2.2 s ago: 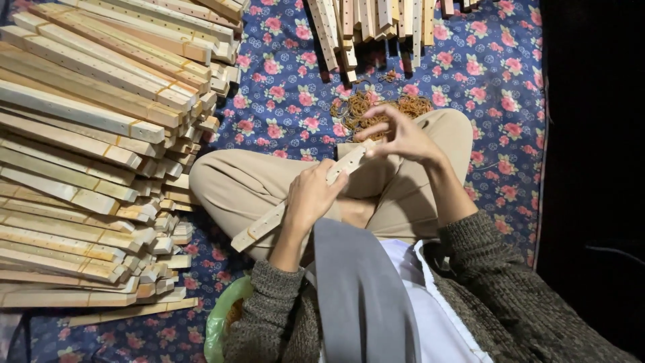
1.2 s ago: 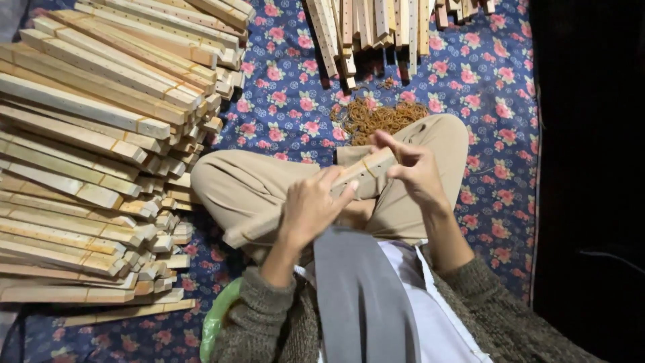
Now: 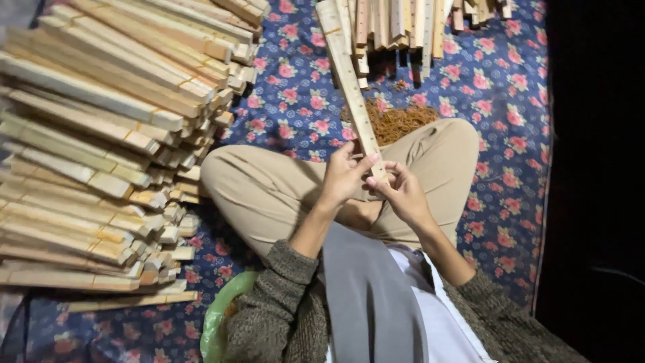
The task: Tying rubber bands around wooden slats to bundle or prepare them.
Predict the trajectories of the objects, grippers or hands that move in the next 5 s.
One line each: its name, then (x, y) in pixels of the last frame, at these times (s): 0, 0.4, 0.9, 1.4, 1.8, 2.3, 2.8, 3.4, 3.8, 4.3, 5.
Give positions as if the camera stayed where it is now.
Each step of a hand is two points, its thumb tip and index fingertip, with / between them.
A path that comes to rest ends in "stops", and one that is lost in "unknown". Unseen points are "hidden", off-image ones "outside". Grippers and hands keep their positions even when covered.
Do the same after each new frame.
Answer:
pale wooden slat bundle: (352, 89) (302, 86) (38, 128) (39, 130) (74, 118) stops
pinkish and pale wooden slat bundle: hidden hidden hidden hidden hidden (334, 15) (326, 36) (326, 60) (329, 141) (303, 172) (305, 175)
left hand: (380, 157)/(374, 148) (347, 160)/(320, 137) (116, 142)/(95, 140) (89, 134)/(96, 143) (226, 106)/(222, 88) (340, 82)/(335, 75) (335, 77)/(337, 78) (338, 88)/(331, 87) (305, 191)/(311, 172) (338, 158)/(328, 135) (334, 162)/(327, 143)
right hand: (370, 183)/(376, 165) (349, 168)/(344, 153) (107, 150)/(112, 154) (101, 148)/(109, 146) (226, 114)/(219, 98) (342, 73)/(349, 69) (351, 50)/(356, 48) (337, 125)/(341, 126) (363, 99)/(357, 87) (344, 138)/(346, 131) (343, 135)/(348, 126)

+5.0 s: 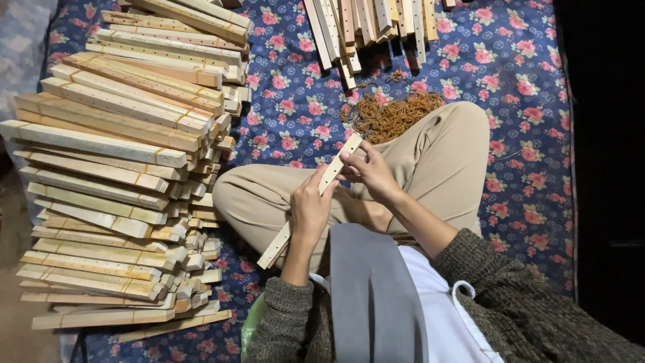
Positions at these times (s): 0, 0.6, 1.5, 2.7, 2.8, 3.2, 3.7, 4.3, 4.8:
pinkish and pale wooden slat bundle: (310, 201) (311, 204) (310, 210) (311, 209) (307, 208) (307, 205) (310, 213) (299, 124) (324, 107)
rubber band: hidden hidden hidden (363, 140) (356, 157) (348, 180) (370, 171) hidden hidden
left hand: (336, 185)/(326, 166) (335, 184)/(327, 169) (343, 177)/(338, 173) (347, 181)/(342, 176) (350, 182)/(346, 177) (330, 168)/(327, 162) (359, 191)/(349, 178) (331, 132)/(287, 108) (366, 148)/(352, 131)
right hand: (341, 155)/(345, 143) (341, 156)/(344, 145) (355, 108)/(358, 105) (364, 149)/(360, 118) (354, 167)/(353, 133) (392, 217)/(380, 230) (380, 184)/(375, 137) (373, 181)/(366, 168) (365, 180)/(362, 179)

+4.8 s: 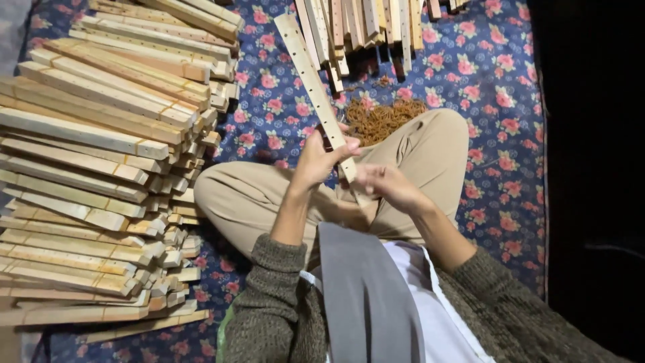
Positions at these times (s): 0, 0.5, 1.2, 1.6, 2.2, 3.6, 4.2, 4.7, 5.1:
pinkish and pale wooden slat bundle: (321, 103) (332, 105) (334, 166) (318, 189) (312, 216) (300, 214) (304, 209) (312, 211) (303, 196)
rubber band: hidden hidden hidden hidden hidden (363, 125) (361, 144) (353, 161) (340, 187)
left hand: (360, 147)/(347, 129) (363, 151)/(353, 130) (323, 200)/(312, 177) (335, 189)/(320, 167) (345, 185)/(340, 193) (338, 184)/(329, 188) (341, 180)/(332, 183) (347, 181)/(341, 183) (315, 167)/(318, 173)
right hand: (356, 179)/(353, 177) (353, 183)/(345, 182) (369, 123)/(376, 93) (344, 149)/(359, 110) (366, 153)/(346, 149) (362, 124)/(364, 119) (364, 147)/(365, 125) (352, 176)/(353, 150) (366, 217)/(371, 228)

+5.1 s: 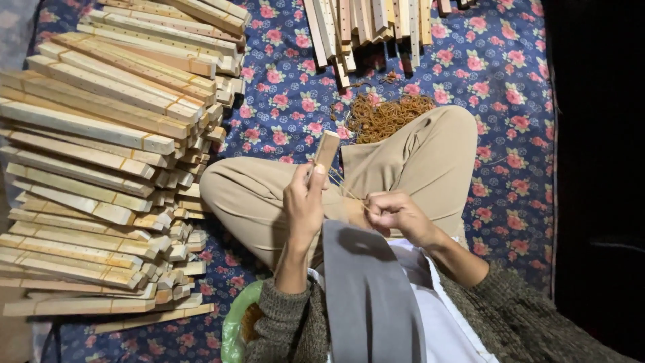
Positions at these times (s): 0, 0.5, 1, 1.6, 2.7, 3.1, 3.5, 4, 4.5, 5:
pinkish and pale wooden slat bundle: (307, 197) (326, 198) (271, 204) (320, 104) (315, 112) (114, 158) (64, 142) (82, 164) stops
rubber band: (345, 189) (343, 170) (363, 193) hidden hidden hidden hidden hidden hidden hidden
left hand: (320, 168)/(323, 174) (334, 177)/(342, 181) (355, 199)/(334, 197) (360, 155)/(332, 139) (364, 175)/(347, 158) (212, 182)/(180, 175) (103, 153)/(109, 156) (127, 146)/(90, 145) (351, 95)/(353, 82) (349, 75)/(347, 74)
right hand: (371, 219)/(376, 230) (388, 164)/(383, 136) (366, 192)/(367, 176) (370, 186)/(363, 180) (345, 198)/(348, 183) (217, 191)/(201, 166) (106, 166)/(105, 159) (136, 161)/(127, 153) (355, 84)/(357, 76) (347, 105)/(354, 100)

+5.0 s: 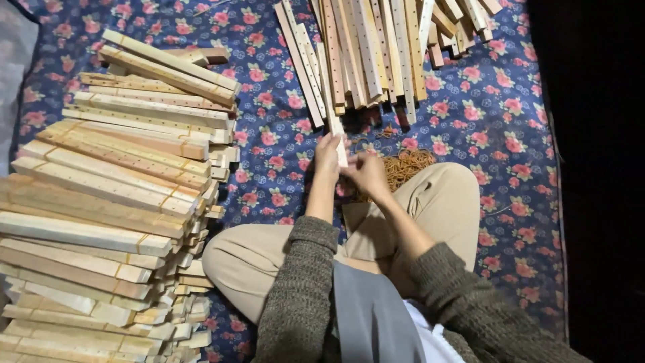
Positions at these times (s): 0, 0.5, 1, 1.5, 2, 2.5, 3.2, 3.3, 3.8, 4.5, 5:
yellowish wooden slat bundle: (332, 106) (331, 153) (337, 169) (335, 246) (330, 272) (315, 284) (311, 282) (312, 294) (312, 305) (312, 307) (327, 319)
rubber band: hidden hidden hidden hidden hidden hidden hidden hidden (356, 176) (367, 259) (357, 253)
left hand: (339, 135)/(335, 131) (329, 184)/(331, 179) (352, 197)/(334, 185) (324, 310)/(314, 274) (351, 271)/(335, 247) (332, 280)/(326, 257) (354, 253)/(345, 246) (354, 259)/(346, 254) (350, 268)/(345, 262) (366, 295)/(359, 279) (357, 288)/(344, 269)
right hand: (340, 172)/(346, 164) (351, 165)/(351, 162) (351, 232)/(352, 227) (351, 209)/(345, 191) (360, 232)/(364, 217) (370, 231)/(368, 209) (369, 216)/(366, 206) (365, 192)/(369, 199) (365, 173)/(367, 178) (366, 279)/(359, 254) (412, 274)/(412, 248)

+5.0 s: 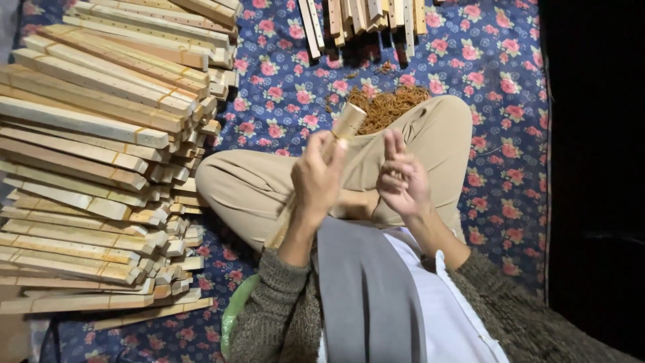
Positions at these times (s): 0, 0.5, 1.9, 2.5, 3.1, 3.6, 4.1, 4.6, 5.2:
yellowish wooden slat bundle: (314, 178) (284, 174) (334, 100) (316, 177) (313, 186) (318, 191) (318, 189) (327, 165) (307, 186)
rubber band: (348, 136) (365, 169) hidden hidden hidden hidden hidden hidden hidden
rubber band: hidden hidden hidden hidden hidden hidden (375, 85) (362, 144) (367, 146)
left hand: (344, 145)/(334, 137) (366, 180)/(350, 169) (356, 121)/(343, 105) (322, 197)/(309, 172) (350, 167)/(336, 147) (352, 156)/(345, 167) (351, 156)/(346, 165) (344, 134)/(347, 139) (345, 161)/(340, 170)
right hand: (398, 159)/(400, 130) (370, 178)/(364, 157) (352, 175)/(343, 164) (359, 126)/(360, 101) (359, 136)/(356, 120) (368, 91)/(369, 88) (375, 82)/(373, 78) (361, 141)/(362, 131) (366, 145)/(375, 126)

